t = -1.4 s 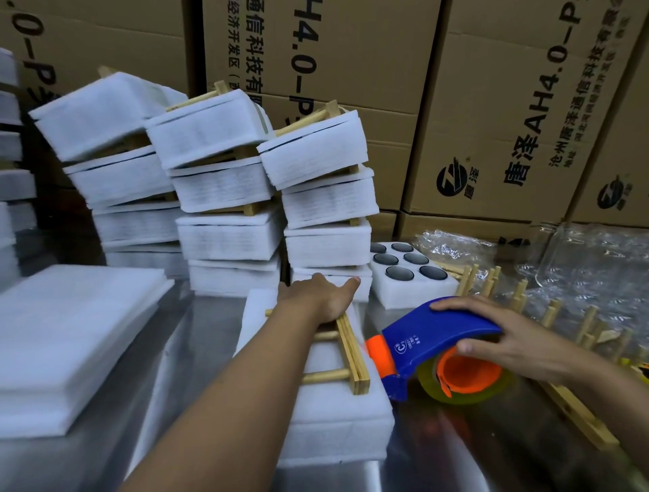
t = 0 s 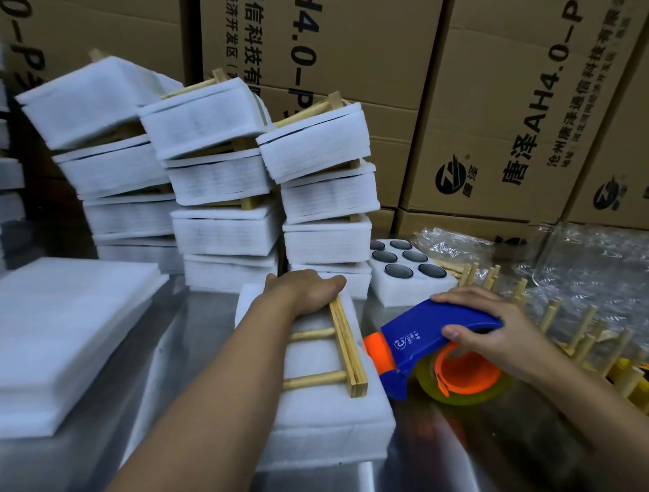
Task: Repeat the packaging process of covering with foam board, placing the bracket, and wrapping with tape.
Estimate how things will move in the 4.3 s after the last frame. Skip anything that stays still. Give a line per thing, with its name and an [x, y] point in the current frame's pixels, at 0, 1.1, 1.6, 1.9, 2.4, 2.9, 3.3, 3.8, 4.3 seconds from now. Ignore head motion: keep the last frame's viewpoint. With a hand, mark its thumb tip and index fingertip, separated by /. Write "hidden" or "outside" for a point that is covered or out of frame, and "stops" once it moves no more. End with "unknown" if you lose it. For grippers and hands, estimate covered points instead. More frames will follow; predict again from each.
blue and orange tape dispenser: [441, 345] [467, 344] [461, 367] [474, 372] stops
white foam package with wooden bracket: [322, 380] [322, 380] [322, 380] [322, 380] [322, 380] [312, 372] stops
left hand: [337, 274]/[320, 287] [336, 282]/[317, 292] [338, 283]/[322, 296] [339, 284]/[323, 298] [329, 238]/[328, 241] [240, 286]/[264, 310] [242, 300]/[249, 344] [224, 317]/[220, 342] [240, 331]/[240, 340]
right hand: [435, 328]/[429, 300] [500, 311]/[483, 290] [477, 387]/[459, 351] [367, 275]/[351, 266] [362, 293]/[328, 298] [367, 310]/[343, 322] [366, 301]/[338, 309] [369, 305]/[341, 312] [353, 303]/[339, 312]

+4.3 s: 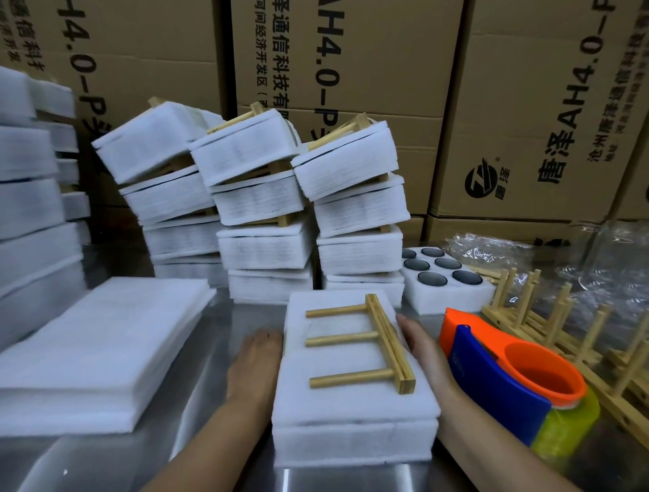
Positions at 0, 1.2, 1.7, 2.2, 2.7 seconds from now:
white foam package with wooden bracket: [353, 377] [334, 362] [326, 360] [413, 318] [342, 41]
left hand: [283, 341]/[283, 349] [295, 318]/[315, 331] [283, 313]/[315, 332] [286, 314]/[297, 339] [306, 343]/[304, 365]
right hand: [389, 313]/[376, 321] [389, 304]/[360, 330] [357, 393]/[371, 330] [495, 339]/[463, 319] outside/[441, 8]

